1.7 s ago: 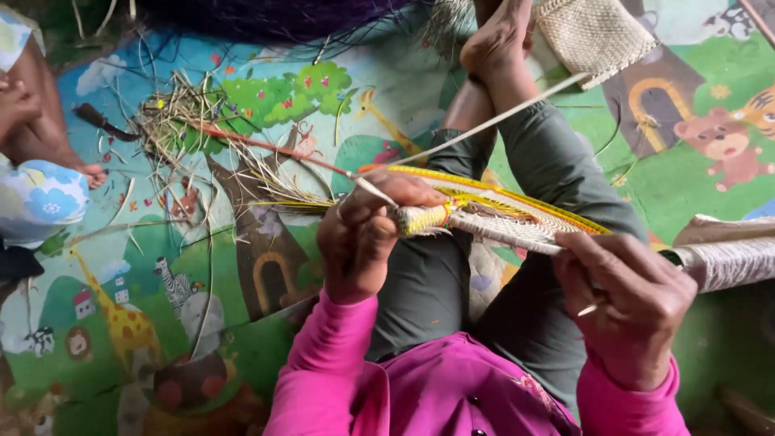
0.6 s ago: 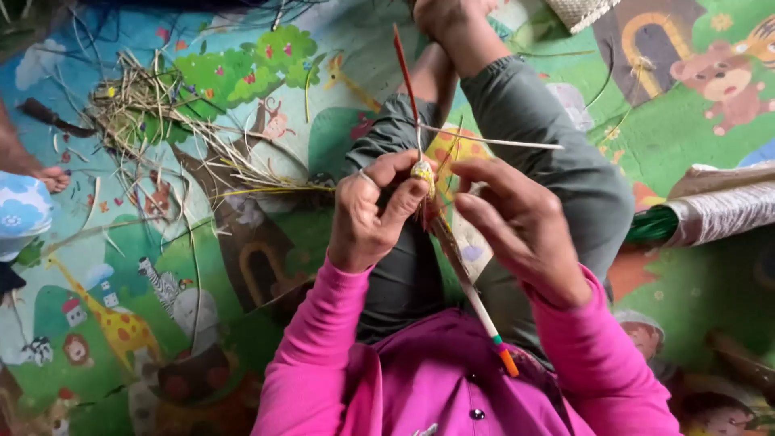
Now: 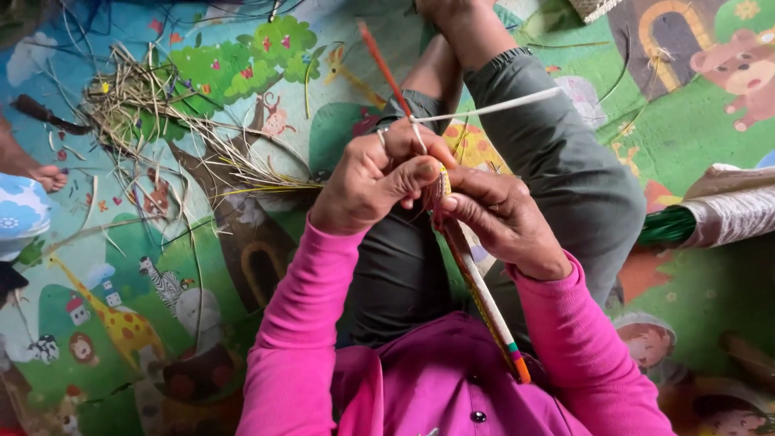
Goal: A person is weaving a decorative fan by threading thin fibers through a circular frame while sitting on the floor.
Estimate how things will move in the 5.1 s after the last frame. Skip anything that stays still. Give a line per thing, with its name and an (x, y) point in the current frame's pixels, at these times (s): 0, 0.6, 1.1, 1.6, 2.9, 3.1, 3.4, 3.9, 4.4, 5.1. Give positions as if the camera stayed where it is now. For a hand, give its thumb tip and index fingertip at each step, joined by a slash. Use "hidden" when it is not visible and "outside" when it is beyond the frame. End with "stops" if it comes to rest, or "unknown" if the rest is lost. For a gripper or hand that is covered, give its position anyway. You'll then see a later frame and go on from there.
round woven fan: (475, 279) (474, 266) (486, 277) (488, 278) (493, 270) (488, 269) (487, 270) (485, 274) (486, 277) (493, 276)
orange and white fiber strand: (413, 121) (380, 136) (370, 154) (378, 158) (388, 145) (388, 143) (382, 144) (382, 149) (388, 163) (394, 158)
left hand: (437, 165)/(448, 162) (425, 168)/(432, 170) (417, 163)/(426, 167) (421, 163)/(429, 168) (427, 158)/(439, 168) (418, 145)/(437, 166) (416, 150)/(432, 164) (426, 169)/(436, 165) (424, 159)/(438, 156) (443, 168)/(451, 150)
right hand: (445, 201)/(428, 201) (449, 211)/(461, 168) (446, 199)/(438, 186) (450, 197)/(443, 181) (452, 200)/(444, 180) (451, 200)/(442, 180) (449, 199)/(439, 179) (447, 191)/(442, 179) (442, 188)/(443, 183) (448, 185)/(450, 181)

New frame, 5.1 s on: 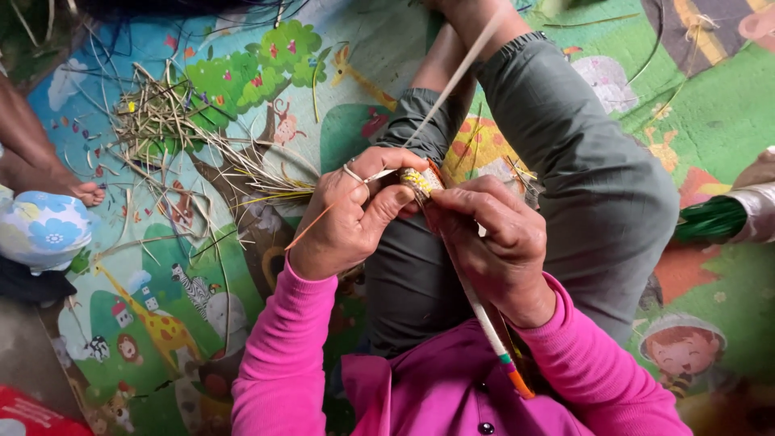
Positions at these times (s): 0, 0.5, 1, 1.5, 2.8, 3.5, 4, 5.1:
round woven fan: (480, 303) (482, 304) (480, 301) (482, 297) (467, 293) stops
orange and white fiber strand: (364, 182) (365, 184) (358, 181) (359, 182) (374, 161) (361, 175) (356, 179) (356, 180)
left hand: (417, 189)/(428, 165) (421, 194)/(425, 171) (420, 194)/(424, 175) (408, 181)/(419, 175) (397, 172)/(402, 161) (398, 176)/(401, 173) (394, 179)/(398, 177) (380, 175)/(400, 174)
right hand: (432, 200)/(432, 198) (434, 204)/(431, 201) (429, 203)/(428, 196) (432, 199)/(425, 189) (425, 200)/(426, 191) (420, 205)/(416, 193) (421, 209)/(415, 197) (423, 215)/(413, 204)

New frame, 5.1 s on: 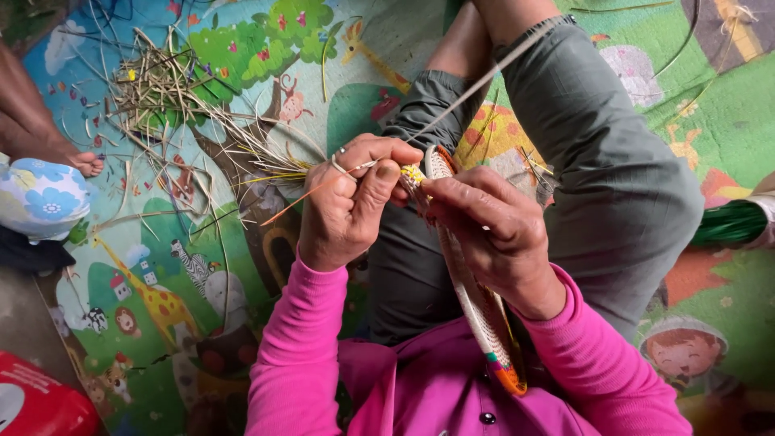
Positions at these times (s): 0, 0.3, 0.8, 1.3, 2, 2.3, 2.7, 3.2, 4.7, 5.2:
round woven fan: (472, 291) (471, 289) (472, 280) (471, 289) (464, 287) (463, 289) (457, 291) (453, 281) (469, 295) (475, 302)
orange and white fiber strand: (368, 165) (368, 166) (367, 180) (354, 176) (349, 176) (348, 186) (349, 162) (341, 158) (399, 172) (401, 166)
left hand: (394, 161)/(415, 161) (400, 163)/(419, 159) (409, 169)/(422, 158) (395, 167)/(416, 167) (396, 174)/(410, 168) (387, 178)/(407, 169) (382, 168)/(378, 153) (375, 174)/(365, 158) (399, 153)/(394, 146) (401, 151)/(401, 134)
right hand: (436, 205)/(426, 193) (437, 200)/(426, 186) (439, 204)/(423, 191) (441, 207)/(425, 194) (426, 204)/(414, 194) (420, 198)/(413, 192) (407, 202)/(412, 195) (415, 206)/(410, 200) (419, 213)/(419, 203) (413, 208)/(415, 201)

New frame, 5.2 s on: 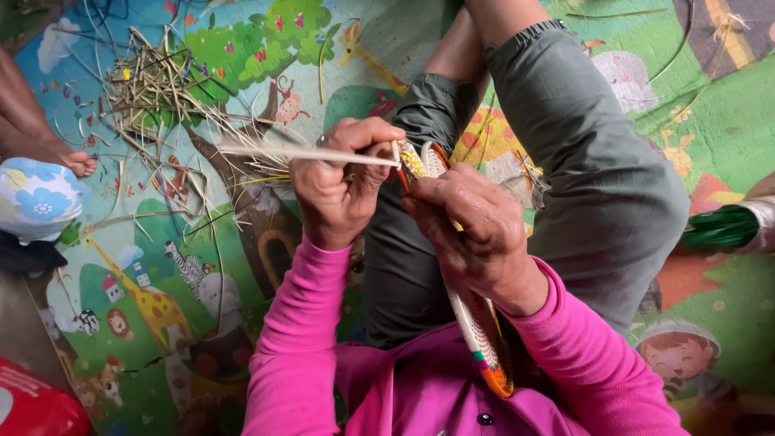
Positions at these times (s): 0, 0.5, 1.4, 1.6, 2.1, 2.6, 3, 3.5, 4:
round woven fan: (470, 300) (471, 292) (476, 285) (473, 283) (473, 284) (467, 281) stops
orange and white fiber strand: (397, 163) (402, 161) (381, 118) (381, 105) (379, 106) (377, 102) (381, 102) (382, 107) (378, 109)
left hand: (397, 149)/(397, 132) (403, 186)/(398, 176) (383, 165)/(386, 150) (388, 147)/(386, 141) (384, 135)/(383, 134) (381, 133)/(381, 134) (381, 134)/(384, 134) (398, 143)/(393, 144) (387, 143)/(387, 142)
right hand: (409, 206)/(410, 199) (416, 198)/(417, 195) (419, 188)/(426, 180) (422, 180)/(431, 173) (418, 180)/(421, 175) stops

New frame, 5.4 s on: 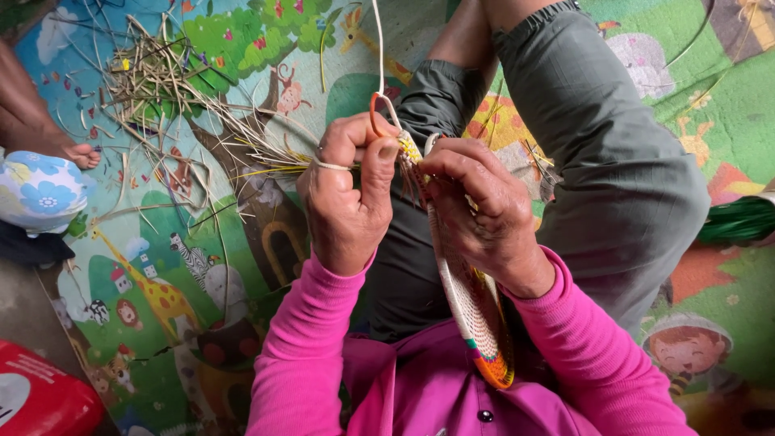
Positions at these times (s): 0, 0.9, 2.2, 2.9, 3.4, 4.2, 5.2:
round woven fan: (470, 281) (470, 280) (472, 293) (475, 295) (475, 297) (472, 290) (470, 285)
orange and white fiber strand: (379, 94) (384, 89) (393, 85) (401, 84) (401, 85) (395, 86) (385, 105)
left hand: (391, 134)/(391, 141) (392, 131)/(393, 137) (407, 124)/(411, 127) (419, 124)/(416, 127) (421, 125)/(419, 128) (409, 126)/(409, 130) (410, 153)/(408, 154)
right hand: (429, 173)/(424, 165) (431, 168)/(427, 164) (421, 171)/(426, 156) (428, 174)/(431, 159) (427, 179)/(430, 164) (421, 169)/(432, 162) (418, 156)/(418, 153)

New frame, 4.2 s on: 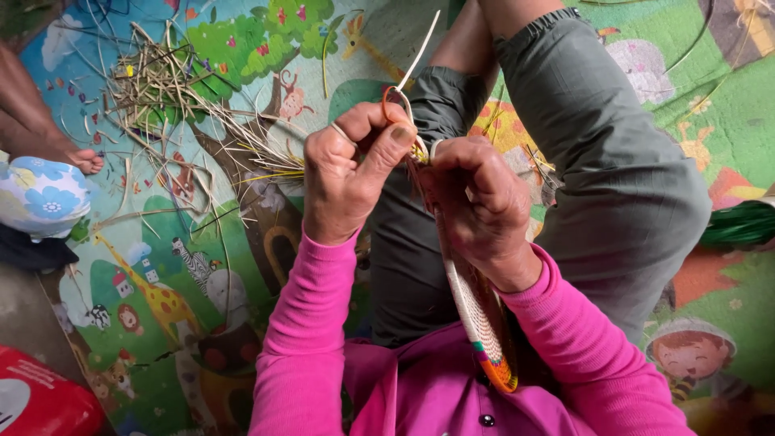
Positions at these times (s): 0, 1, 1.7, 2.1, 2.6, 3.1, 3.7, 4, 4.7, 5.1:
round woven fan: (473, 288) (471, 282) (486, 278) (485, 275) (483, 274) (482, 275) stops
orange and white fiber strand: (397, 88) (388, 107) (405, 96) (403, 86) (400, 91) (400, 93) (396, 96) (398, 98) (399, 93) (400, 91)
left hand: (411, 127)/(411, 131) (412, 154)/(410, 154) (403, 132)/(403, 128) (411, 126)/(409, 126) (402, 128)/(405, 126) (404, 130)/(407, 126) (397, 132)/(401, 126) (404, 135)/(405, 127) (405, 133)/(407, 130) (409, 129)/(408, 129)
right hand: (423, 170)/(433, 162) (419, 157)/(420, 154) (436, 167)/(445, 155) (441, 167)/(440, 160) (439, 168)/(439, 161) (440, 165)/(436, 159) (440, 165)/(433, 159) (438, 167)/(433, 158) (437, 171)/(430, 158) (443, 169)/(432, 154)

